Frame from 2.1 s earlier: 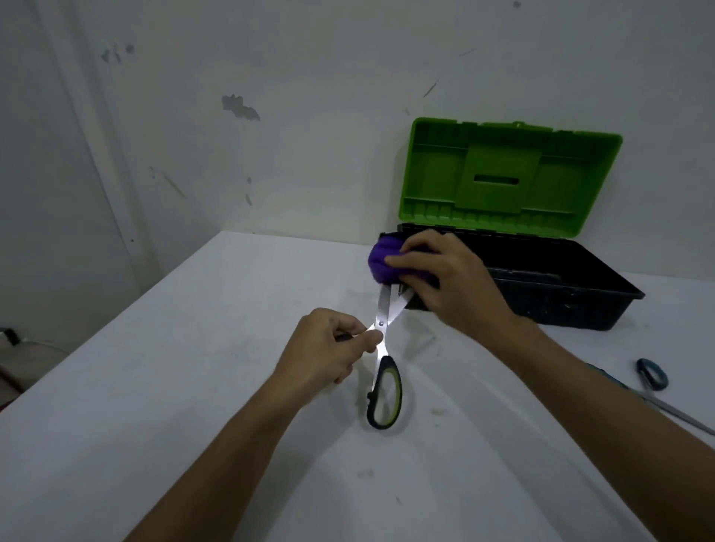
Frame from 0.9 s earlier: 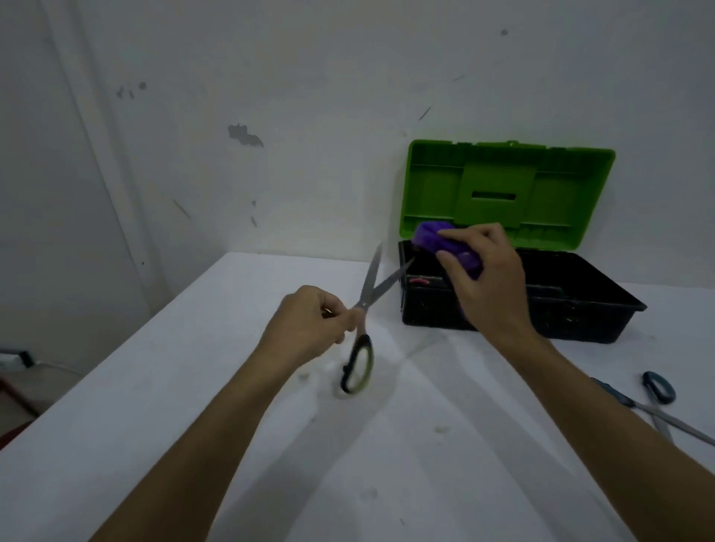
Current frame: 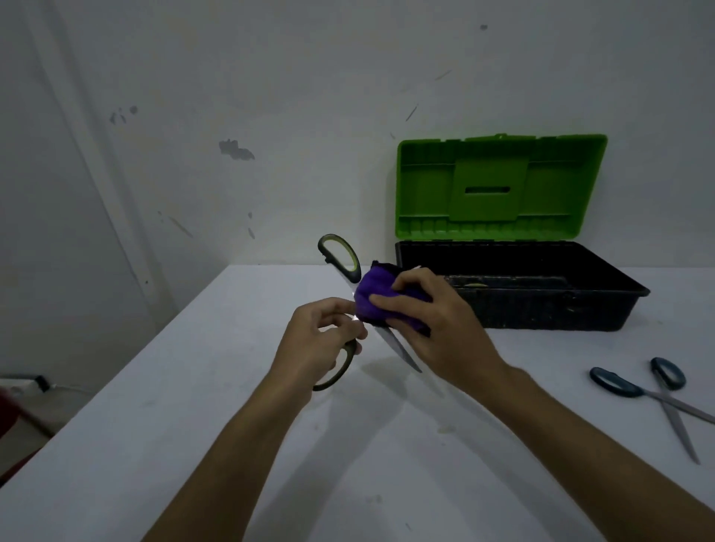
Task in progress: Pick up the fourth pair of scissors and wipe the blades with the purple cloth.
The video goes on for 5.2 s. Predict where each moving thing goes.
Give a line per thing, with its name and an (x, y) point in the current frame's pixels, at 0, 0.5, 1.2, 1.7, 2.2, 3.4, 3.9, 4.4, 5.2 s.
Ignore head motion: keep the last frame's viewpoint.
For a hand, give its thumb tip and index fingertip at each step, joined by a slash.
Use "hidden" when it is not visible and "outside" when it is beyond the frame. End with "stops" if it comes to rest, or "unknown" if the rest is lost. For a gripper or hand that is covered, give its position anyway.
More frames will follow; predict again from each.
scissors with black and lime-green handles: (360, 304) (367, 315) (352, 325) (334, 308) (342, 318) (348, 297) (350, 276) (356, 276) (365, 304)
purple cloth: (388, 296) (392, 303) (416, 291) (385, 358) (395, 365) (416, 343) (489, 310) (469, 308) (434, 278)
left hand: (358, 323)/(361, 313) (361, 329)/(367, 321) (338, 341)/(344, 329) (325, 322)/(332, 311) (328, 335)/(337, 324) (338, 306)/(341, 303) (343, 282)/(354, 255) (351, 280)/(364, 281) (377, 341)/(383, 328)
right hand: (392, 322)/(379, 294) (400, 328)/(378, 299) (427, 306)/(409, 281) (407, 383)/(376, 356) (412, 382)/(380, 352) (433, 357)/(407, 333) (481, 312)/(465, 283) (459, 310)/(441, 280) (431, 286)/(418, 250)

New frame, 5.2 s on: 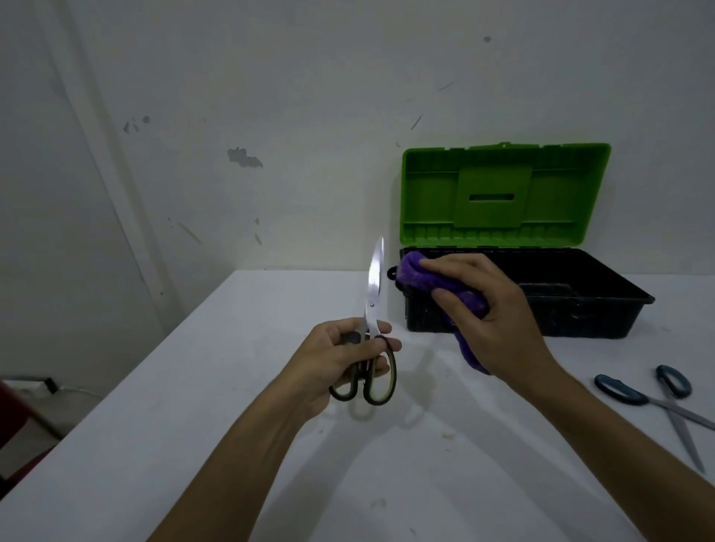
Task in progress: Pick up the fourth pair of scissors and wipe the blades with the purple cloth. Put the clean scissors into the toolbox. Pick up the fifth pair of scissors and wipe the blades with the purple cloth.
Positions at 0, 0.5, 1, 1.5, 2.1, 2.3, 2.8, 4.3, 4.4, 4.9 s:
scissors with black and lime-green handles: (371, 310) (370, 313) (357, 299) (367, 317) (469, 243) (482, 259) (491, 275) hidden hidden (469, 289)
scissors with black and teal handles: (670, 406) (670, 406) (670, 406) (670, 406) (670, 406) (670, 406) (670, 406) (432, 331) (406, 333) (379, 344)
purple cloth: (439, 285) (385, 271) (425, 261) (390, 299) (534, 232) (538, 253) (537, 260) (509, 311) (476, 307) (409, 339)
left hand: (383, 346)/(388, 333) (380, 333)/(392, 327) (348, 325)/(348, 320) (358, 335)/(357, 304) (462, 250)/(455, 246) (480, 262)/(473, 259) (484, 276)/(484, 278) (411, 356)/(424, 340) (387, 354)/(399, 340) (358, 349)/(370, 347)
right hand: (436, 292)/(423, 258) (393, 284)/(380, 262) (426, 272)/(421, 243) (390, 319)/(385, 293) (531, 236)/(529, 222) (534, 255)/(529, 245) (534, 260)/(526, 252) (498, 322)/(510, 270) (466, 324)/(482, 269) (414, 370)/(394, 312)

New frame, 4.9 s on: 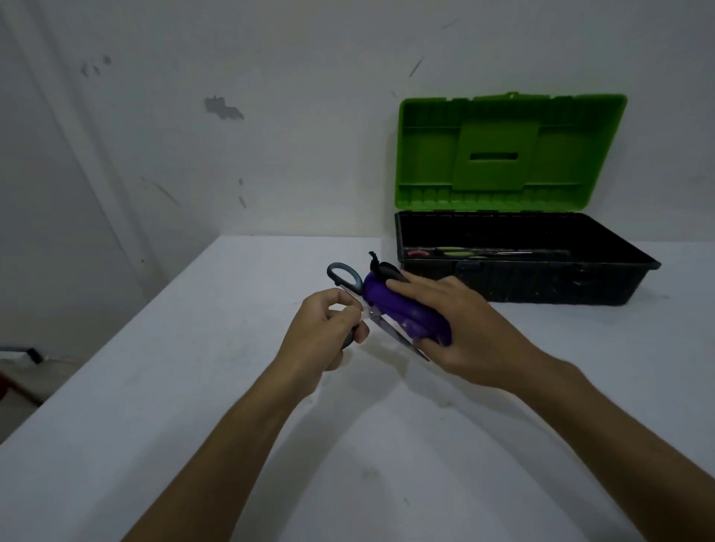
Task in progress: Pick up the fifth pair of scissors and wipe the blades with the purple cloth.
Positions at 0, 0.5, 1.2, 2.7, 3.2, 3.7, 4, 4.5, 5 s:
scissors with black and teal handles: (372, 312) (367, 297) (352, 301) (354, 302) (340, 302) (325, 295) (351, 310) (366, 322) (355, 325)
purple cloth: (404, 306) (436, 284) (399, 283) (378, 287) (372, 314) (438, 272) (398, 273) (397, 289) (436, 267)
left hand: (350, 317)/(362, 315) (345, 301)/(358, 298) (339, 305)/(347, 295) (324, 306)/(340, 298) (323, 314)/(338, 307) (312, 307)/(316, 307) (337, 321)/(329, 302) (379, 335)/(337, 312) (367, 334)/(318, 304)
right hand: (409, 338)/(389, 277) (457, 305)/(428, 276) (396, 299)/(395, 254) (406, 312)/(369, 270) (399, 340)/(360, 305) (456, 299)/(432, 254) (416, 305)/(393, 263) (417, 315)/(391, 288) (448, 287)/(451, 234)

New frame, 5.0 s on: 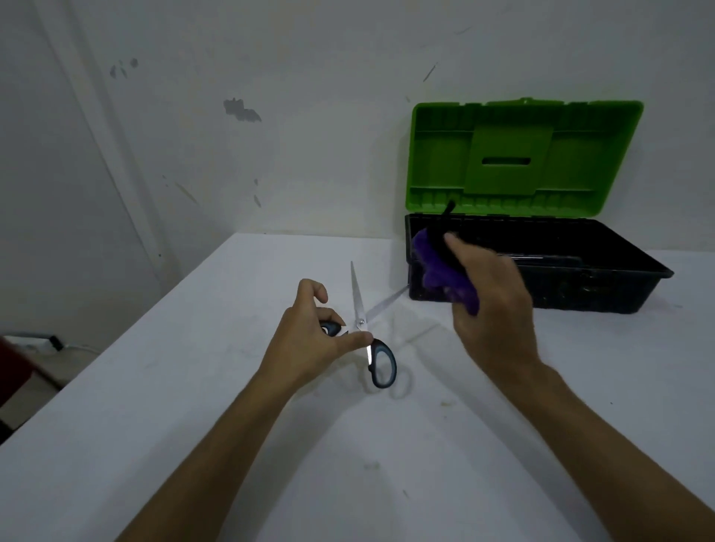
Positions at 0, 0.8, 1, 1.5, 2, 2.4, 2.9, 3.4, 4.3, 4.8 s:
scissors with black and teal handles: (362, 322) (355, 301) (348, 298) (341, 301) (349, 318) (371, 314) (362, 304) (360, 301) (361, 316) (354, 299)
purple cloth: (442, 268) (389, 304) (387, 313) (416, 267) (355, 299) (389, 278) (422, 265) (405, 263) (381, 310) (439, 271)
left hand: (373, 331)/(327, 300) (375, 322)/(331, 297) (369, 322)/(340, 297) (352, 328)/(322, 303) (358, 339)/(321, 303) (367, 333)/(366, 323) (356, 326)/(351, 322) (359, 320)/(344, 322) (363, 326)/(357, 326) (348, 318)/(338, 328)
right hand: (454, 287)/(458, 236) (404, 325)/(387, 280) (394, 336)/(383, 284) (422, 291)/(416, 233) (387, 319)/(351, 295) (405, 291)/(385, 255) (440, 283)/(421, 244) (422, 281)/(400, 242) (393, 322)/(368, 284) (442, 284)/(435, 241)

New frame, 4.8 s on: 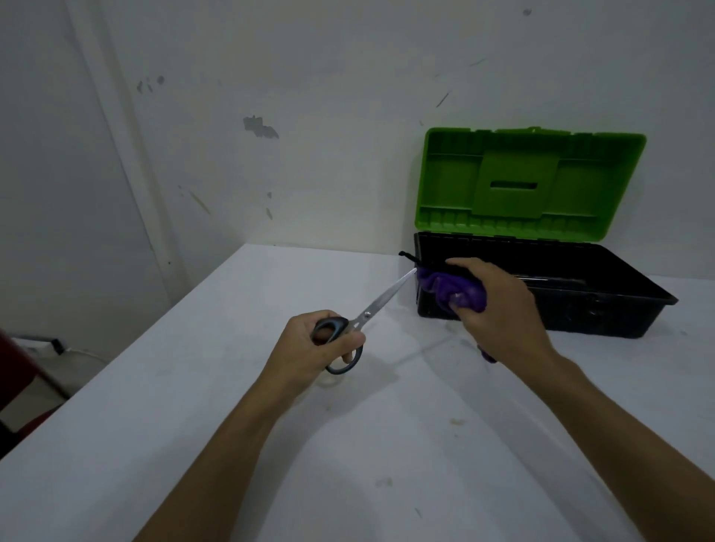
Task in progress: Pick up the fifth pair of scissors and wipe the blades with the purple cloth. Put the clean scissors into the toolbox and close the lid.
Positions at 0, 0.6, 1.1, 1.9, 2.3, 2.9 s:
scissors with black and teal handles: (368, 314) (278, 281) (372, 242) (518, 279) (524, 280) (524, 280)
purple cloth: (450, 289) (318, 340) (329, 334) (329, 334) hidden hidden
left hand: (362, 333)/(351, 342) (280, 300)/(275, 304) (374, 235)/(373, 259) (516, 249)/(511, 258) (528, 157)/(541, 142) (516, 164)/(523, 159)
right hand: (453, 302)/(448, 261) (307, 310)/(320, 293) (382, 270)/(387, 265) (548, 280)/(541, 279) (555, 163)/(567, 162) (591, 173)/(580, 161)

